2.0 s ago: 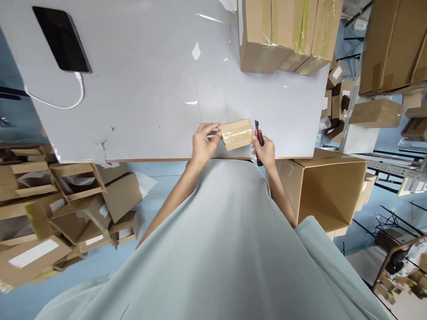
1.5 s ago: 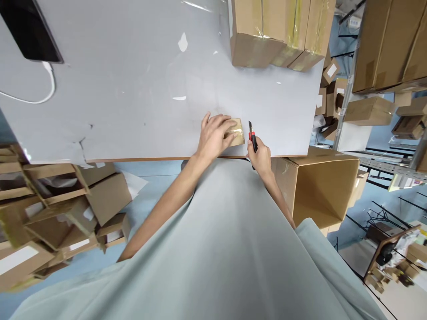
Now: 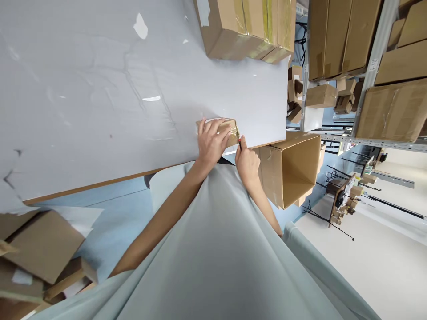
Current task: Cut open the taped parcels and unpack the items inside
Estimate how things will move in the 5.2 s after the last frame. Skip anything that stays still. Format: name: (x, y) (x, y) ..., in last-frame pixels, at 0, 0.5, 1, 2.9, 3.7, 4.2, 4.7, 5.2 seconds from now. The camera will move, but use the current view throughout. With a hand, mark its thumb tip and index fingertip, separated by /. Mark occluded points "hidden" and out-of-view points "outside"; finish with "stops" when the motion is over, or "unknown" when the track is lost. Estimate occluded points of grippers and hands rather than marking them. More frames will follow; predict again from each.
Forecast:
small taped cardboard box: (225, 133) (225, 135) (225, 134) (203, 135) (213, 130) stops
red and black utility knife: (240, 146) (242, 145) (238, 141) hidden (215, 136) (210, 134) (235, 129) (254, 124)
left hand: (231, 132)/(234, 130) (232, 133)/(232, 130) (229, 133)/(229, 129) (200, 148)/(180, 134) (203, 142)/(195, 126) (205, 141)/(197, 126) (203, 141)/(194, 126) (201, 139)/(192, 125)

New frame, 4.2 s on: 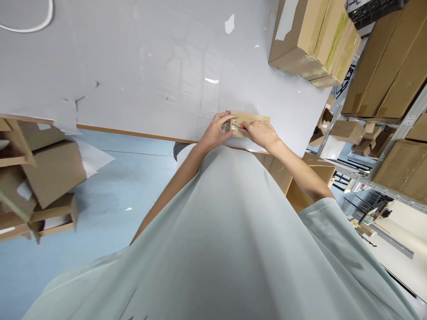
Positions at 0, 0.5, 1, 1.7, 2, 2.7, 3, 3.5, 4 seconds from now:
small taped cardboard box: (249, 125) (247, 125) (248, 127) (237, 123) (253, 128) (258, 128) (259, 128) stops
red and black utility knife: (246, 128) (267, 131) (284, 134) (266, 135) (275, 130) (276, 130) (273, 137) (255, 137) (250, 139)
left hand: (238, 132)/(236, 117) (237, 131)/(234, 116) (235, 129)/(232, 115) (213, 125)/(209, 109) (237, 134)/(236, 118) (244, 133)/(245, 114) (246, 120)/(245, 115) (245, 121)/(247, 120) (247, 123)/(248, 122)

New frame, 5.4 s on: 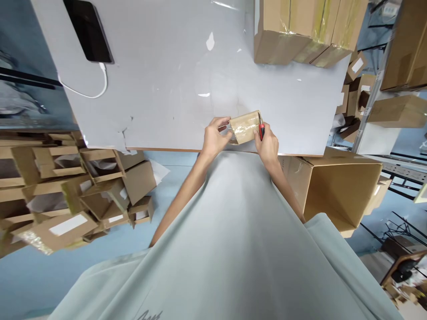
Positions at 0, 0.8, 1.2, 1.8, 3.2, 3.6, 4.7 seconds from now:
red and black utility knife: (262, 130) (263, 126) (273, 129) (261, 131) (257, 146) (261, 139) (267, 140)
left hand: (231, 132)/(232, 118) (231, 128)/(231, 115) (257, 136)/(257, 126) (261, 140)/(257, 128) (263, 143)/(258, 133) (262, 143)/(258, 132) (259, 140)/(256, 127)
right hand: (255, 129)/(257, 125) (254, 128)/(257, 123) (266, 134)/(264, 131) (264, 132)/(261, 131) (268, 146)/(268, 145) (266, 140)/(267, 137) (264, 141)/(264, 138)

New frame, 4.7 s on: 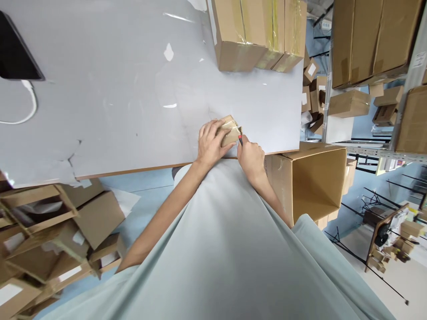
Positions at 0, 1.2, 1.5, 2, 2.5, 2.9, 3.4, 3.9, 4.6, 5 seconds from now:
small taped cardboard box: (227, 132) (206, 141) (207, 133) (209, 130) (209, 136) (211, 142) (208, 139) (216, 143) (211, 146) (207, 144)
red and black utility knife: (240, 139) (261, 144) stops
flat peach packet with a colorful picture: hidden hidden hidden hidden hidden hidden hidden (220, 138) (220, 138) (210, 137)
left hand: (237, 144)/(232, 132) (191, 161)/(176, 132) (187, 152)/(173, 122) (200, 144)/(182, 127) (191, 146)/(186, 130) (187, 160)/(193, 158) (208, 156)/(203, 154) (205, 151)/(204, 139) (200, 149)/(196, 133) (193, 147)/(188, 129)
right hand: (242, 144)/(241, 141) (236, 135)/(236, 131) (227, 132)/(225, 125) (235, 133)/(234, 125) (226, 126)/(223, 117) (227, 129)/(222, 121) (220, 131)/(221, 121) (234, 141)/(225, 127) (227, 135)/(223, 129) (228, 140)/(223, 139)

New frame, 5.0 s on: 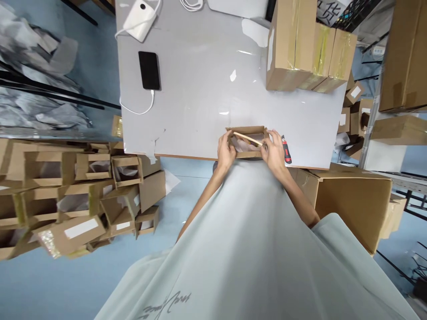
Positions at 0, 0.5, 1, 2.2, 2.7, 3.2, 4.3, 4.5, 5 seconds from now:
small taped cardboard box: (248, 143) (244, 132) stops
flat peach packet with a colorful picture: (248, 140) (293, 123) (266, 126) (258, 133) (258, 51) hidden hidden outside outside
left hand: (232, 146)/(232, 132) (224, 134)/(227, 121) (249, 132)/(249, 131) (237, 140)/(235, 131) (211, 87)/(211, 90) (258, 101)/(272, 75) (289, 92)/(291, 59) (255, 56)/outside (246, 42)/(242, 67)
right hand: (262, 145)/(258, 143) (316, 133)/(313, 137) (284, 136)/(285, 135) (275, 140)/(267, 134) (299, 94)/(299, 59) unknown

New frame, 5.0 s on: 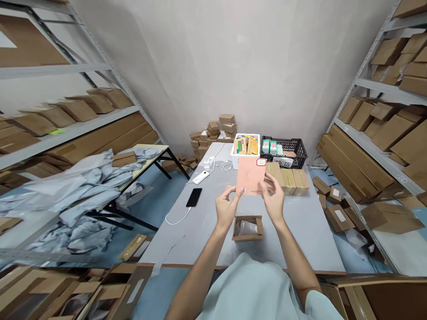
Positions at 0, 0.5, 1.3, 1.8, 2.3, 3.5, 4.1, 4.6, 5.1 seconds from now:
flat peach packet with a colorful picture: (251, 176) (252, 176) (252, 193) (254, 177) (253, 193) (260, 189) (282, 183) (289, 151) (289, 151)
left hand: (243, 187)/(243, 191) (253, 199)/(255, 193) (235, 185)/(240, 183) (243, 185)/(242, 174) (246, 183)/(245, 188) (254, 189)/(255, 191) (278, 176)/(276, 175) (245, 193)/(242, 194) (235, 222)/(238, 229)
right hand: (262, 182)/(262, 176) (253, 188)/(247, 190) (261, 186)/(256, 182) (267, 184)/(268, 171) (266, 183)/(265, 192) (267, 190)/(263, 191) (291, 178)/(289, 178) (277, 204)/(277, 207) (264, 222)/(263, 227)

